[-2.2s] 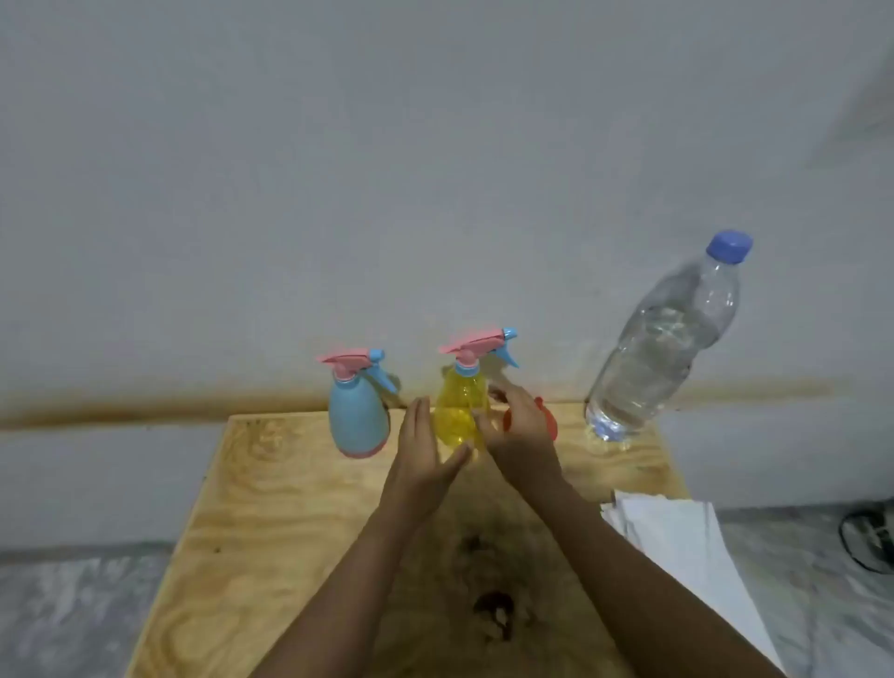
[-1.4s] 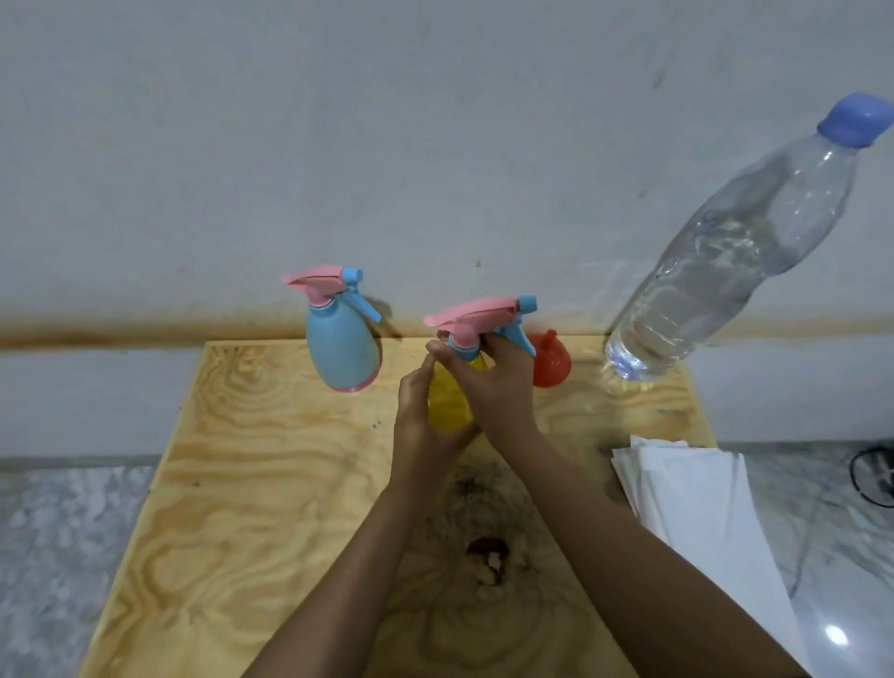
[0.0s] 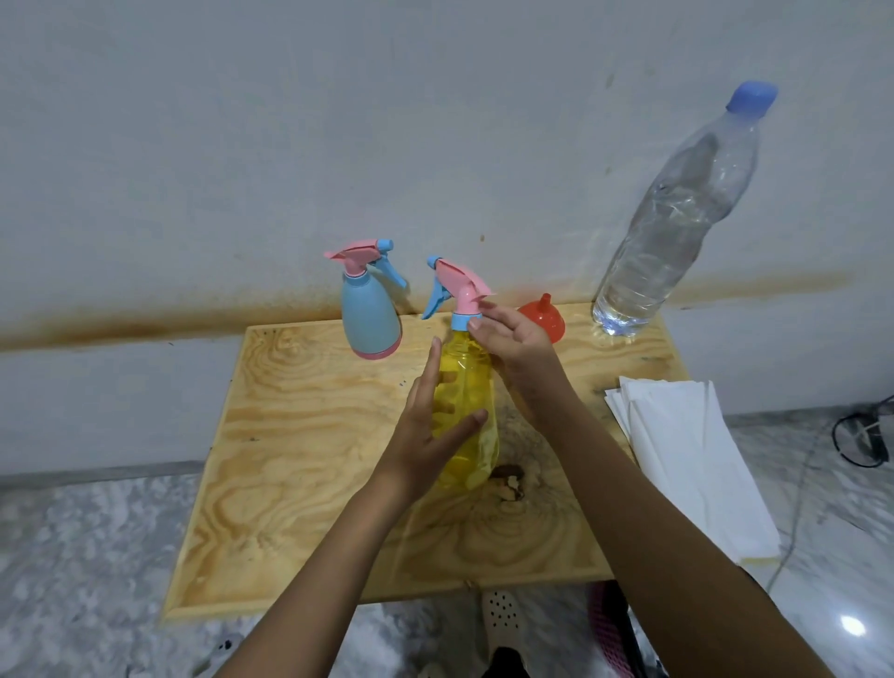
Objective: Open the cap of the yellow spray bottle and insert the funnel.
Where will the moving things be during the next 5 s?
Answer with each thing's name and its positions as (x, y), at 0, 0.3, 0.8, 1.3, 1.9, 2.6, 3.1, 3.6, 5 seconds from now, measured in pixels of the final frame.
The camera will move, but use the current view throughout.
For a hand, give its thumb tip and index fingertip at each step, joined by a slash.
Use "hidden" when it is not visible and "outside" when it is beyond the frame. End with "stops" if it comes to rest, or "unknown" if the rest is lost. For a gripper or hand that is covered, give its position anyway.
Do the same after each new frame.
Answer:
yellow spray bottle: (465, 411) (462, 415) (456, 415) (465, 418) (416, 408) (418, 401) (421, 395) (423, 398) (428, 404)
pink and blue spray head with tube: (460, 284) (460, 286) (465, 286) (512, 247) (597, 185) (488, 379) stops
red funnel: (542, 319) (542, 319) (542, 319) (542, 319) (542, 319) (542, 319) (538, 320) (536, 326) (438, 352)
left hand: (493, 406)/(440, 331) (488, 416)/(445, 338) (485, 417)/(443, 341) (482, 411)/(454, 339) (438, 410)/(391, 353) (446, 415)/(389, 357) (449, 407)/(392, 360) (448, 409)/(390, 362) (446, 415)/(400, 360)
right hand: (465, 326)/(466, 308) (454, 318)/(457, 312) (464, 330)/(459, 313) (495, 287)/(479, 268) (568, 231)/(572, 222) (491, 393)/(502, 395) (521, 335)/(559, 309) (515, 340)/(547, 309) (435, 382)/(427, 328)

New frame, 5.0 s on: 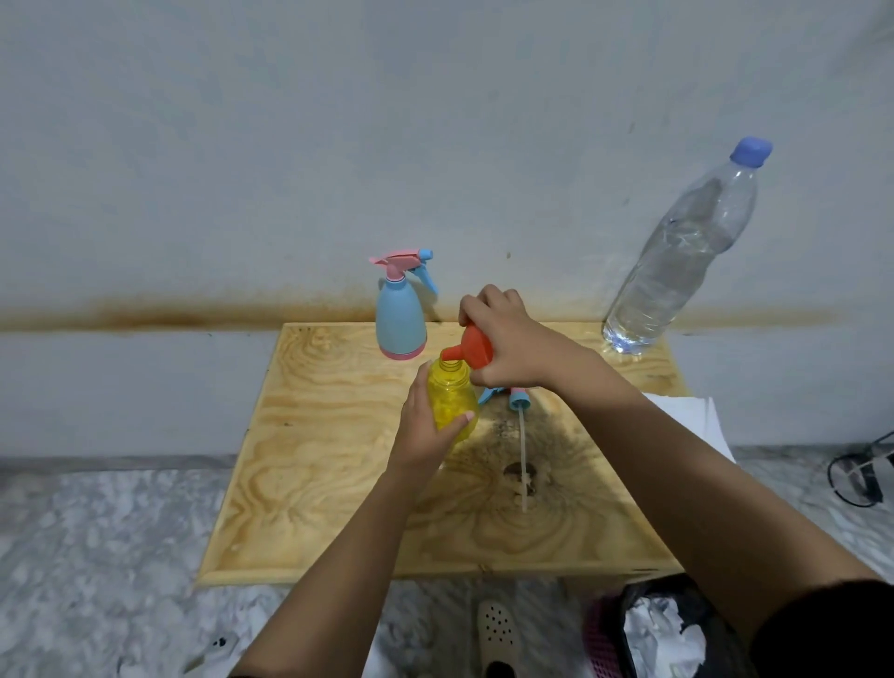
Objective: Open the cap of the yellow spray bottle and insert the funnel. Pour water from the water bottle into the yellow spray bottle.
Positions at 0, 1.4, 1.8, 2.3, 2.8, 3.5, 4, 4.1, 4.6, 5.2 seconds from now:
red funnel: (472, 348) (444, 333) (451, 341) stops
large clear water bottle: (682, 254) (682, 254) (682, 254) (682, 254) (682, 254) (693, 251) (666, 301) (660, 319) (661, 392) (666, 406)
blue bottle cap: (751, 151) (751, 151) (751, 151) (751, 151) (751, 151) (748, 158) (733, 196) (731, 213) (738, 297) (783, 307)
left hand: (472, 408)/(432, 358) (480, 409)/(435, 363) (471, 453)/(425, 419) (606, 437)/(571, 366) (733, 247)/(697, 174) (738, 236)/(697, 172) (714, 293)/(669, 212) (710, 316)/(665, 228) (715, 399)/(669, 295) (767, 314)/(767, 282)
right hand: (469, 373)/(464, 326) (418, 349)/(436, 291) (499, 362)/(510, 315) (654, 437)/(673, 392) (680, 323)/(709, 289) (639, 290)/(690, 260) (612, 331)/(660, 304) (605, 354)/(655, 321) (592, 431)/(658, 383) (636, 398)/(736, 336)

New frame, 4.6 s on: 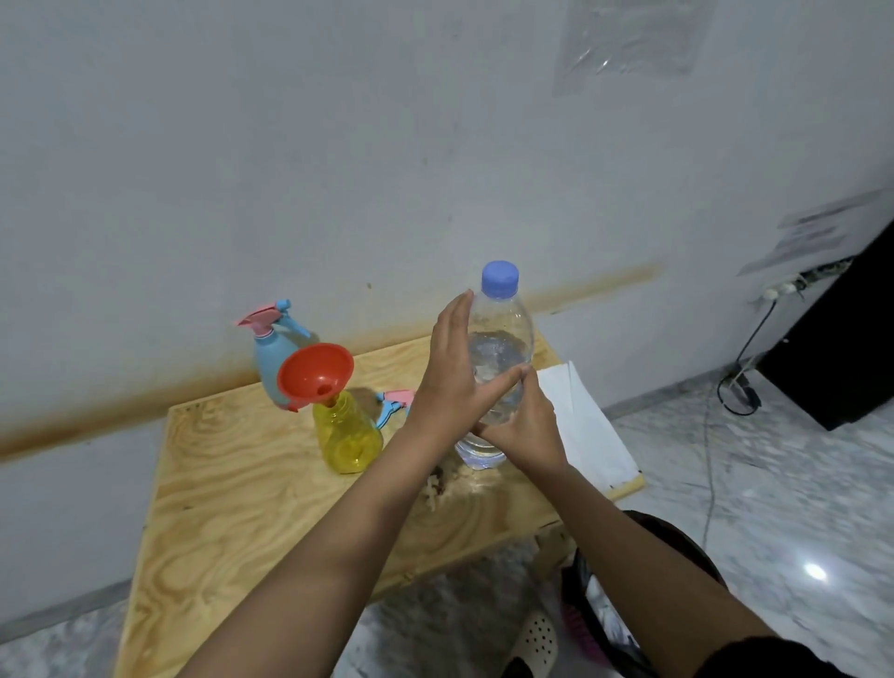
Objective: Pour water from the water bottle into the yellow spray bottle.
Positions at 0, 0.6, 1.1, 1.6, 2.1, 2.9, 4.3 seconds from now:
blue bottle cap: (500, 278) (512, 280) (506, 277) (515, 279) (512, 281) (513, 275) (419, 494)
left hand: (523, 361)/(469, 288) (521, 286)/(521, 262) (527, 279)/(508, 261) (513, 282)/(511, 257) (515, 277)/(518, 255) (519, 281)/(504, 249) (416, 474)/(385, 450)
right hand: (455, 418)/(501, 361) (472, 379)/(531, 307) (463, 379)/(529, 309) (472, 380)/(533, 313) (471, 383)/(530, 314) (469, 385)/(529, 310) (470, 397)/(523, 323)

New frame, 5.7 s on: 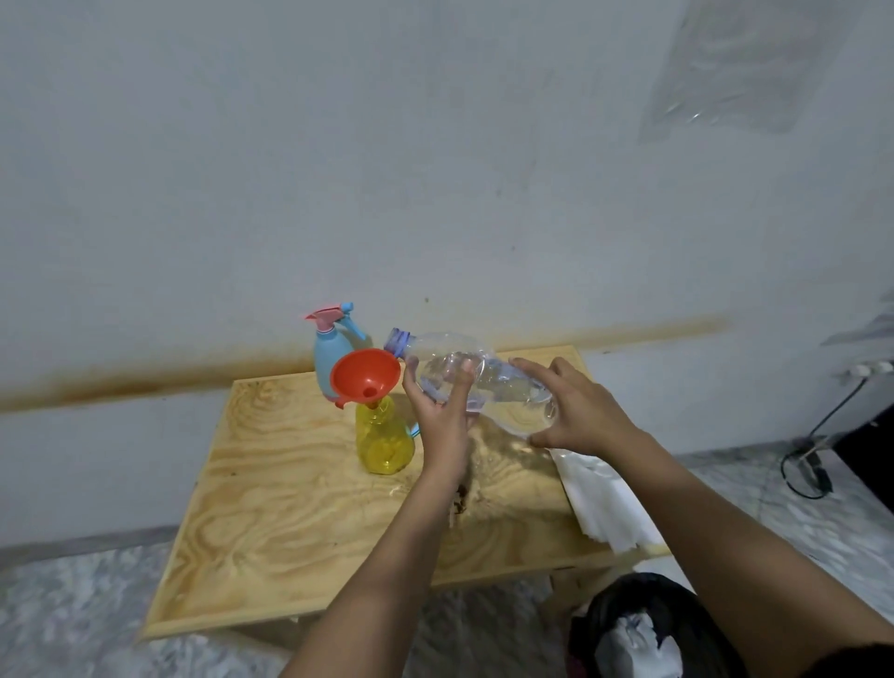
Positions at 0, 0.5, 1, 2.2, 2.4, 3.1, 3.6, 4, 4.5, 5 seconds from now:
large clear water bottle: (500, 390) (511, 390) (517, 386) (522, 390) (515, 400) (530, 358) (532, 381) (536, 385) (543, 384) (544, 381)
left hand: (474, 361)/(422, 350) (466, 363)/(413, 365) (464, 357)/(415, 372) (465, 367)/(423, 375) (475, 360)/(419, 358) (569, 335)/(514, 265) (574, 375)/(526, 303) (571, 378)/(525, 306) (568, 380)/(523, 308) (560, 385)/(511, 317)
right hand: (528, 435)/(511, 355) (540, 427)/(513, 349) (545, 419)/(511, 346) (549, 427)/(517, 351) (540, 438)/(517, 356) (500, 410)/(554, 336) (497, 438)/(548, 374) (496, 433)/(547, 373) (508, 434)/(553, 370) (532, 442)/(562, 386)

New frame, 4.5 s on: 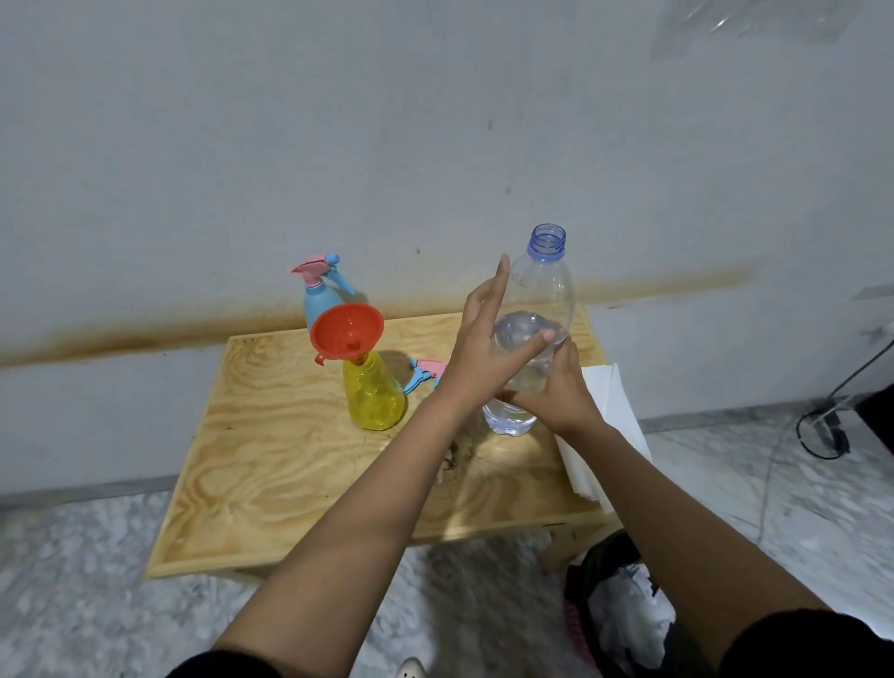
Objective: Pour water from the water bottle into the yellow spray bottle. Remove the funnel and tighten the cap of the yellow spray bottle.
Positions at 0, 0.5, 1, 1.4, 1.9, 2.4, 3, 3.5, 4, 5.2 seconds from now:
yellow spray bottle: (373, 393) (373, 393) (373, 393) (373, 393) (367, 392) (368, 397) (359, 397) (345, 392) (329, 391) (332, 396)
pink and blue spray head with tube: (429, 370) (429, 370) (429, 370) (429, 370) (429, 370) (429, 370) (429, 370) (429, 370) (429, 370) (387, 284)
red funnel: (346, 331) (346, 331) (346, 331) (346, 331) (342, 331) (341, 329) (328, 328) (358, 293) (388, 405) (371, 424)
left hand: (553, 330)/(505, 251) (545, 336)/(494, 262) (447, 447)/(397, 388) (381, 427)/(318, 374) (384, 391)/(355, 349) (371, 382)/(355, 344) (361, 384)/(347, 344) (346, 387)/(332, 346) (331, 392)/(316, 352) (335, 400)/(309, 358)
right hand: (494, 388)/(545, 322) (519, 397)/(554, 339) (501, 450)/(525, 413) (374, 395)/(413, 333) (305, 357)/(362, 290) (309, 360)/(359, 294) (305, 350)/(355, 294) (344, 307)/(396, 261) (373, 410)/(411, 382) (389, 301)/(399, 298)

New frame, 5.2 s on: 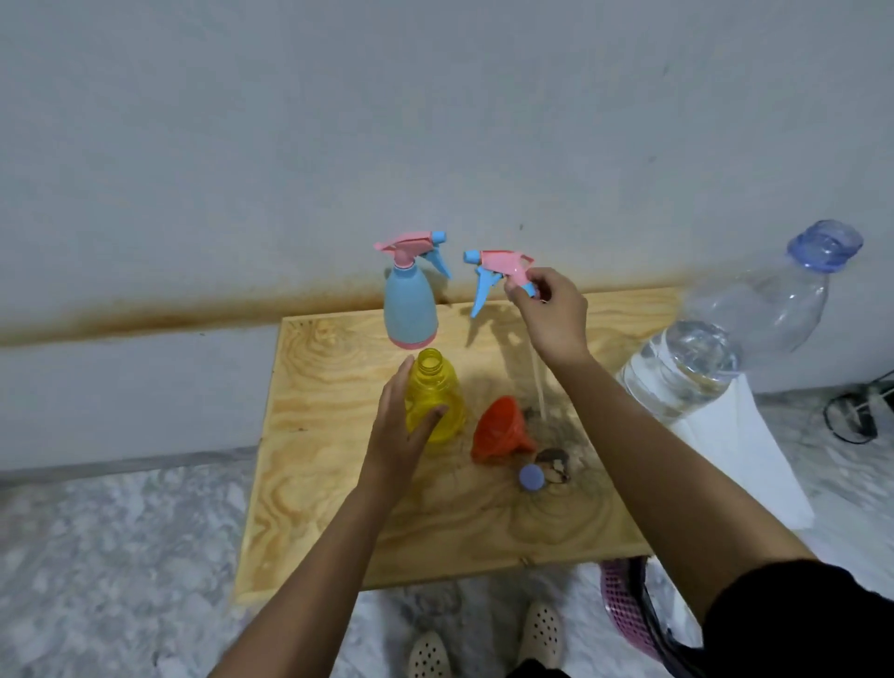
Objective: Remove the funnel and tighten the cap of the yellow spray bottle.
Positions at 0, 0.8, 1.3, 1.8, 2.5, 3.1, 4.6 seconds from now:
yellow spray bottle: (434, 398) (432, 397) (431, 402) (426, 400) (426, 402) (429, 397) (464, 281)
pink and blue spray head with tube: (504, 267) (420, 239) (426, 346) (414, 335) (417, 333) (436, 327) (432, 10)
left hand: (442, 404)/(412, 355) (442, 401)/(416, 350) (444, 398)/(416, 368) (444, 393)/(407, 351) (439, 399)/(406, 353) (461, 411)/(411, 358) (492, 294)/(413, 151)
right hand: (510, 288)/(517, 284) (425, 267)/(429, 244) (423, 363)/(429, 340) (411, 352)/(415, 336) (417, 363)/(422, 333) (409, 357)/(442, 343) (462, 124)/(452, 105)

